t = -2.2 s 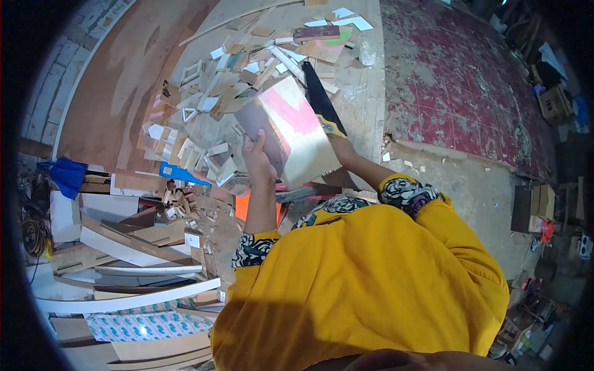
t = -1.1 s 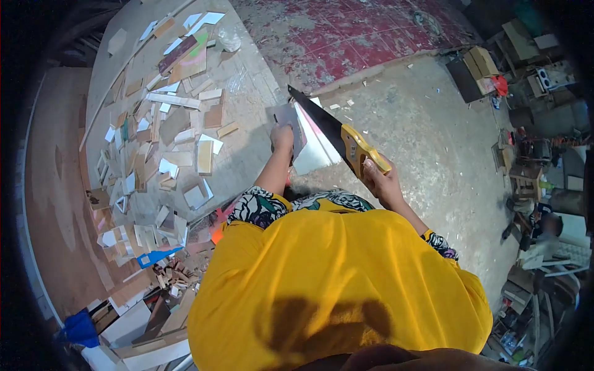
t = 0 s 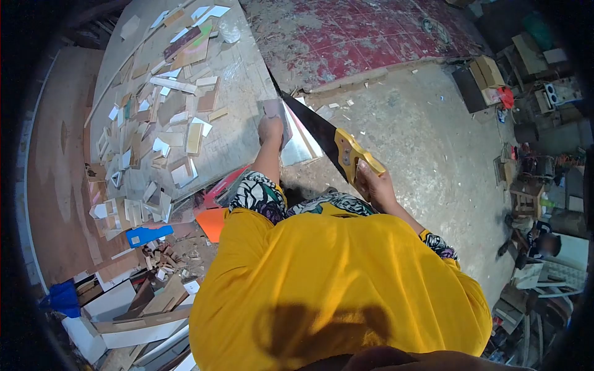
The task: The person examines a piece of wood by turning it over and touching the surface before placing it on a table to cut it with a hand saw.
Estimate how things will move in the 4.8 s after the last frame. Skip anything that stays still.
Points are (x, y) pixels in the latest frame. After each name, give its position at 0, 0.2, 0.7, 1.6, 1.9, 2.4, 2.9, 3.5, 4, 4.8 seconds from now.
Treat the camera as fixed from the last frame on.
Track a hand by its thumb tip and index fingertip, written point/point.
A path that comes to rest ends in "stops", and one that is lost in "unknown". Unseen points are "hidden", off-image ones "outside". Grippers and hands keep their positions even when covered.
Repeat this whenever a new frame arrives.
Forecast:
plywood piece with pink paint: (293, 133) (292, 131) (281, 121) (240, 135) (228, 133) (277, 130) (304, 137) (304, 135) (287, 128) (282, 123)
hand saw with yellow handle: (334, 141) (331, 137) (330, 127) (273, 116) (235, 93) (233, 103) (233, 103) (235, 103) (273, 73) (343, 118)
left hand: (277, 115)/(270, 119) (275, 113)/(269, 117) (266, 108)/(266, 107) (216, 131)/(219, 127) (204, 132)/(206, 127) (260, 122)/(258, 119) (290, 127)/(291, 125) (288, 138)/(284, 128) (271, 121)/(269, 119) (268, 113)/(257, 120)
right hand: (361, 162)/(357, 165) (359, 155)/(357, 160) (362, 152)/(359, 153) (303, 154)/(307, 146) (258, 135)/(253, 125) (285, 126)/(287, 117) (317, 126)/(324, 115) (254, 141)/(254, 136) (301, 110)/(301, 100) (362, 162)/(364, 157)

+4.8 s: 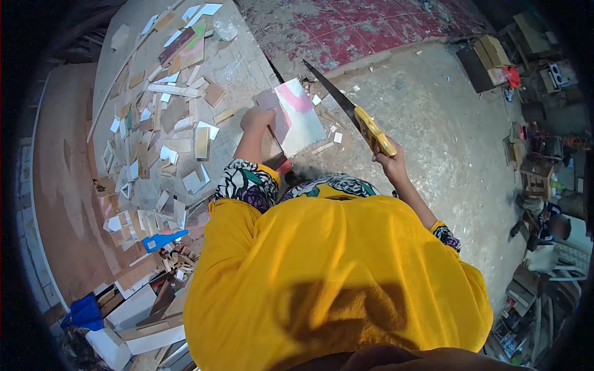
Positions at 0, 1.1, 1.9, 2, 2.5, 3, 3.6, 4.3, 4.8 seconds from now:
hand saw with yellow handle: (355, 113) (360, 119) (363, 122) (357, 123) (353, 99) (326, 111) (328, 117) (327, 108) (308, 122)
left hand: (275, 111)/(264, 118) (274, 110)/(256, 99) (280, 110)/(264, 99) (280, 110)/(266, 97) (278, 109)/(262, 91) (280, 110)/(266, 91) (281, 110)/(272, 92) (286, 109)/(277, 92) (288, 110)/(279, 91)
right hand: (376, 157)/(378, 152) (382, 161)/(382, 161) (383, 163)/(384, 163) (381, 163)/(381, 163) (354, 129)/(361, 127) (327, 128)/(332, 127) (327, 138)/(333, 136) (350, 136)/(351, 137) (330, 158)/(333, 158)

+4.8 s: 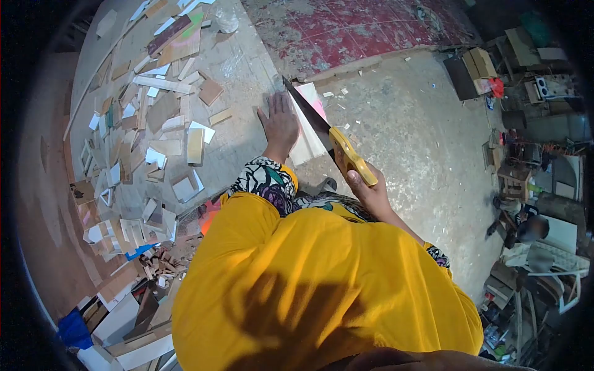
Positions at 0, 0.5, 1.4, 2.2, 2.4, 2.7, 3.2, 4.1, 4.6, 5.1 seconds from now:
hand saw with yellow handle: (330, 135) (318, 130) (312, 118) (300, 102) (301, 102) (305, 119) (303, 100) (298, 98) (295, 96) (309, 129)
right hand: (350, 173)/(349, 171) (335, 162)/(335, 160) (331, 146)/(332, 150) (310, 119)/(311, 121) (310, 119)/(311, 120) (313, 151)/(316, 149) (313, 106)/(313, 111) (307, 108)/(307, 113) (300, 116)/(306, 119) (316, 169)/(319, 164)

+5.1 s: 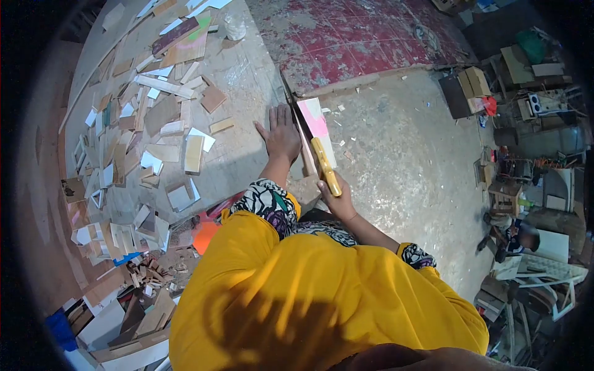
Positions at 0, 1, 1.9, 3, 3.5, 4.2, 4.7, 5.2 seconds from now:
hand saw with yellow handle: (313, 144) (324, 135) (317, 123) (325, 148) (331, 139) (319, 130) (307, 103) (319, 142)
right hand: (318, 184)/(321, 179) (345, 151)/(343, 150) (332, 134)/(334, 141) (340, 185)/(342, 179) (348, 167)/(347, 170) (334, 156)/(337, 158) (318, 95)/(319, 106) (335, 184)/(338, 175)

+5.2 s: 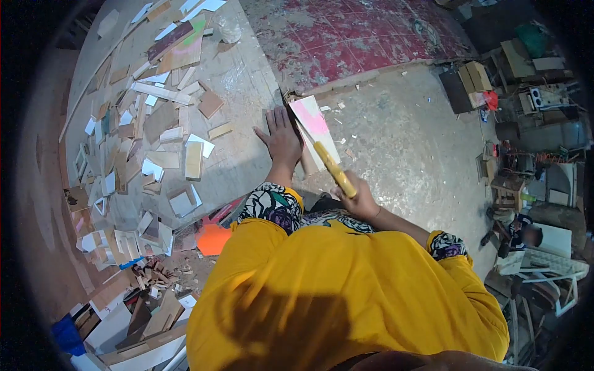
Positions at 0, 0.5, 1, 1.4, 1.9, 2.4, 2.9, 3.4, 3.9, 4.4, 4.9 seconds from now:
hand saw with yellow handle: (317, 147) (329, 136) (323, 141) (349, 129) (354, 164) (348, 164) (352, 170) (350, 166) (346, 168) (350, 171) (352, 170)
right hand: (334, 188)/(337, 178) (347, 170)/(349, 169) (342, 180)/(348, 175) (380, 158)/(380, 159) (379, 199)/(381, 199) (373, 207)/(379, 203) (376, 212)/(381, 210) (373, 208)/(376, 205) (370, 211)/(373, 207) (376, 214)/(377, 211) (377, 212)/(379, 210)

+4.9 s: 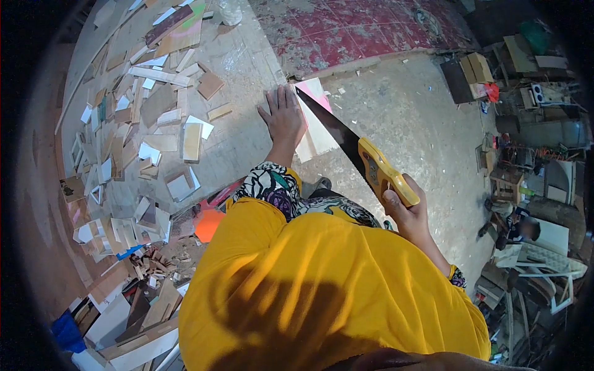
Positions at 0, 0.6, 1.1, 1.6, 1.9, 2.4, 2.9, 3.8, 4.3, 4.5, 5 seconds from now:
plywood piece with pink paint: (310, 122) (310, 121) (311, 121) (313, 118) (313, 122) (311, 120) (311, 94) (351, 20) (377, 22) (385, 41) (390, 45)
hand saw with yellow handle: (358, 148) (356, 144) (379, 122) (240, 97) (214, 105) (224, 108) stops
left hand: (296, 106)/(287, 88) (297, 105)/(288, 87) (296, 108)/(288, 87) (264, 115)/(271, 95) (299, 110)/(289, 89) (297, 109)/(285, 87) (285, 77)/(275, 71) (328, 25)/(306, 15) (361, 26)/(348, 11) (365, 33)/(356, 22) (390, 60)/(382, 53)
right hand: (385, 192)/(386, 191) (382, 187)/(385, 185) (387, 162)/(394, 160) (272, 142)/(273, 130) (244, 145)/(242, 132) (318, 120)/(316, 111) (327, 88)/(321, 78) (357, 77)/(364, 36) (378, 78)/(391, 34) (389, 55)/(399, 16) (390, 49)/(393, 13)

